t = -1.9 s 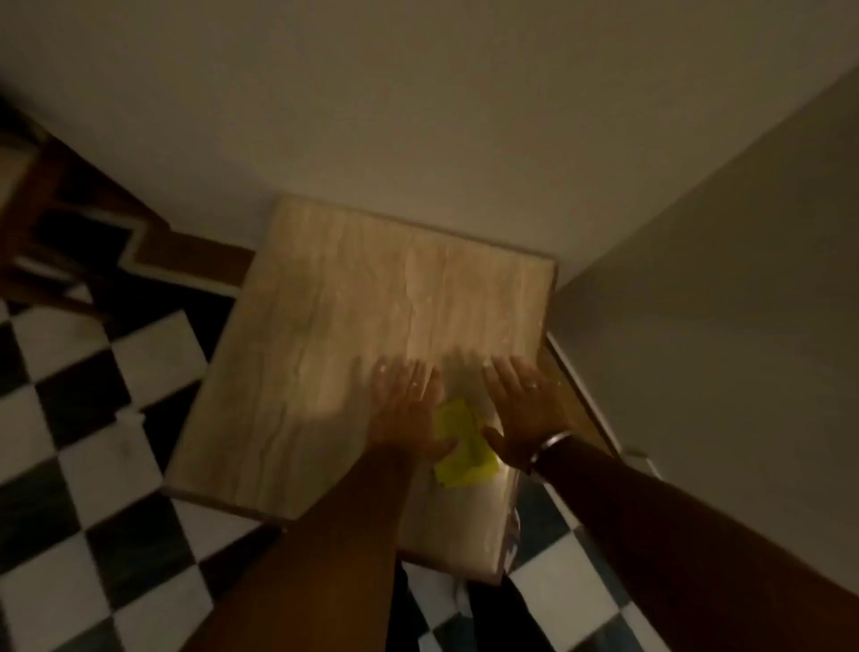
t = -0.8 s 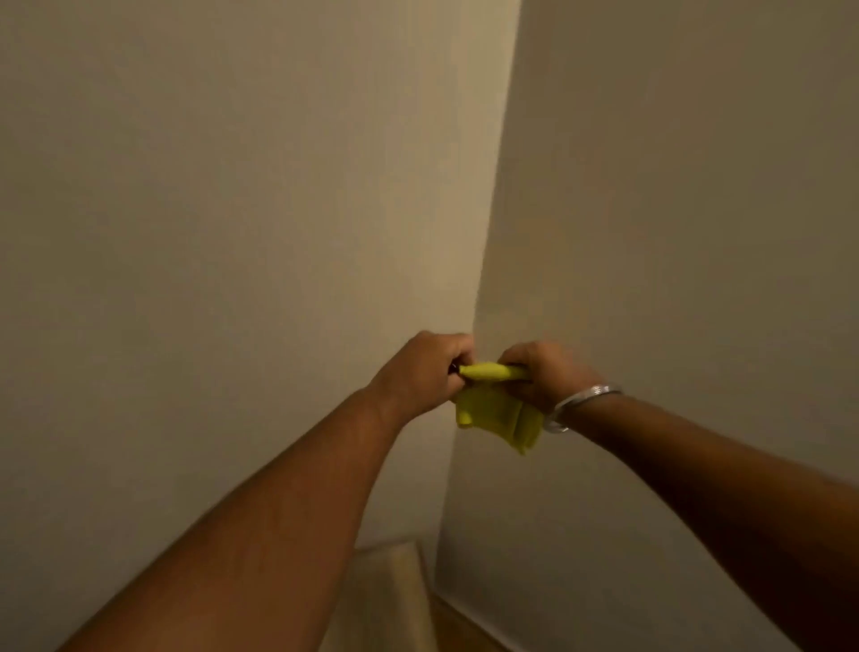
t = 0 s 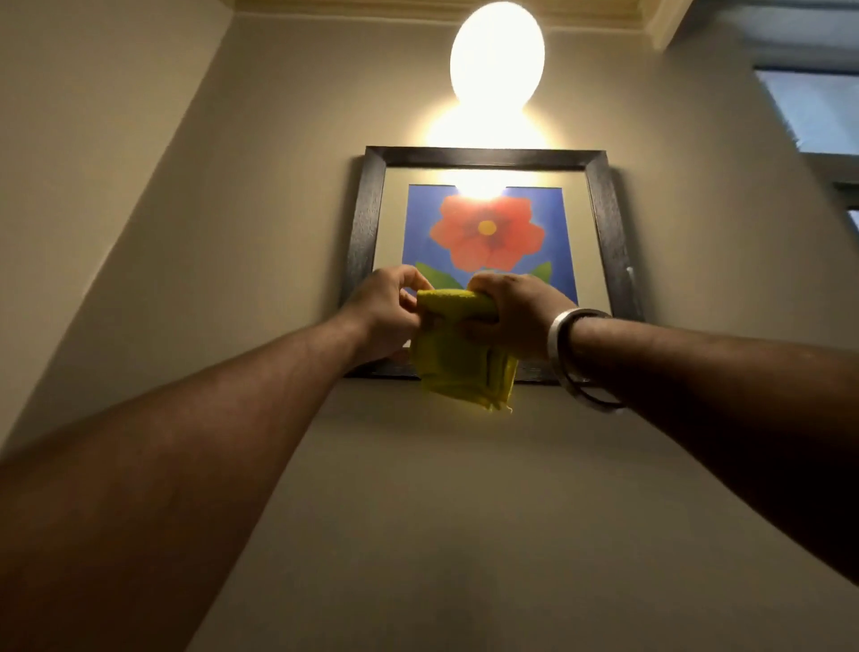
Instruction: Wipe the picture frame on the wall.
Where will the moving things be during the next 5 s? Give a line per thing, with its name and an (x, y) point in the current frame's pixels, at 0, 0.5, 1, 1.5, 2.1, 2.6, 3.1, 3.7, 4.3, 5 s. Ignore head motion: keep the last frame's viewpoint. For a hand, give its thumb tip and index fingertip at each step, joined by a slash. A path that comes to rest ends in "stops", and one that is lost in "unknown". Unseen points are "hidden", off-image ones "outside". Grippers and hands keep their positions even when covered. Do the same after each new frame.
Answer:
yellow rag: (463, 347) (454, 353) (487, 343) (486, 364) (472, 369) (479, 364) (489, 362) (658, 373) (648, 352) (615, 370)
left hand: (424, 326)/(433, 311) (390, 345)/(385, 293) (402, 351)/(390, 290) (403, 348)/(396, 294) (402, 349)/(398, 296) (401, 350)/(399, 296) (401, 350)/(399, 296) (547, 378)/(538, 314) (544, 378)/(531, 308) (546, 378)/(531, 306)
right hand: (465, 330)/(473, 302) (455, 354)/(457, 327) (470, 376)/(481, 325) (446, 401)/(447, 349) (440, 421)/(437, 363) (447, 404)/(448, 350) (436, 403)/(434, 350) (621, 409)/(624, 348) (622, 381)/(607, 324) (616, 366)/(613, 351)

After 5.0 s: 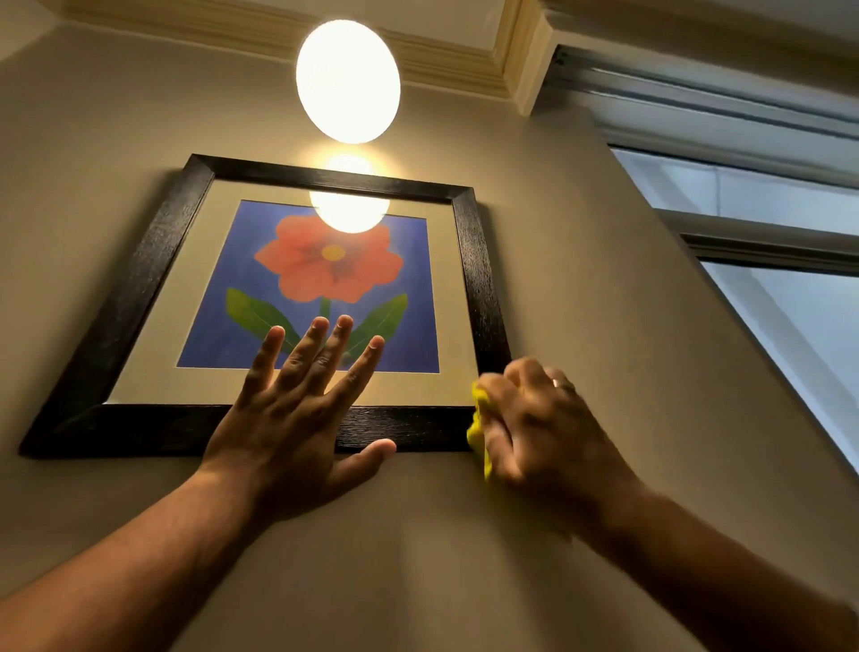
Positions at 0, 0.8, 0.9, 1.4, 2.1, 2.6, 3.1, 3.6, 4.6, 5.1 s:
yellow rag: (483, 423) (476, 356) (458, 283) (467, 340) (453, 404) (446, 335) (316, 354) (436, 421) (347, 393) (474, 302)
left hand: (391, 440)/(372, 340) (391, 439)/(373, 335) (389, 439)/(371, 336) (391, 442)/(366, 336) (387, 449)/(351, 336) (291, 427)/(251, 306) (143, 453)/(138, 324) (123, 456)/(144, 335) (154, 448)/(153, 336) (165, 441)/(159, 340)
right hand: (482, 418)/(481, 398) (467, 351)/(457, 318) (453, 275)/(447, 252) (476, 369)/(462, 322) (444, 429)/(427, 376) (410, 356)/(401, 310) (274, 393)/(274, 342) (417, 449)/(431, 398) (326, 428)/(318, 385) (450, 309)/(457, 273)

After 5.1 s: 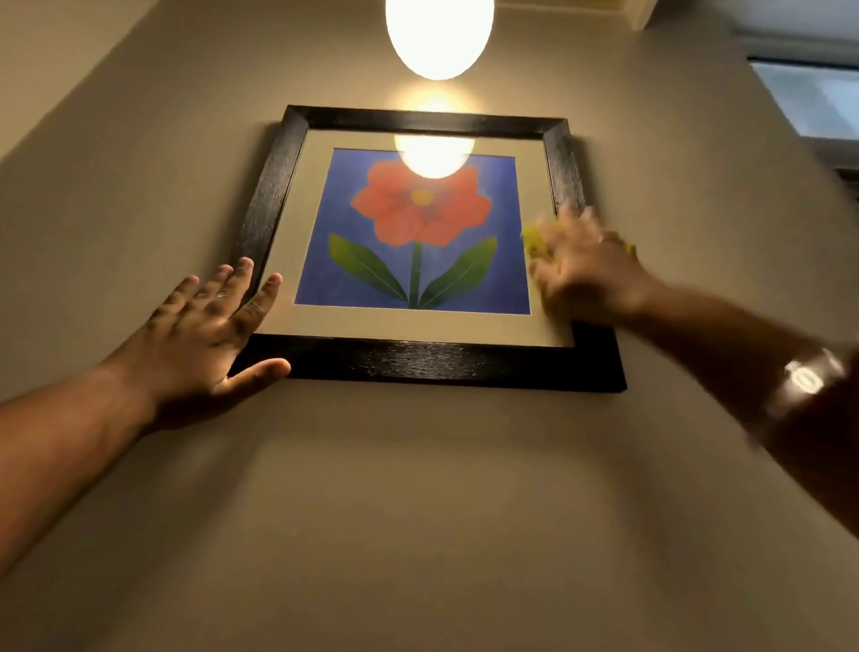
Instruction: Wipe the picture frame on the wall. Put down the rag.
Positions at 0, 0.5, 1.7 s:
yellow rag: (564, 247) (590, 382) hidden
right hand: (537, 255)/(546, 217) (576, 367)/(555, 293) unknown

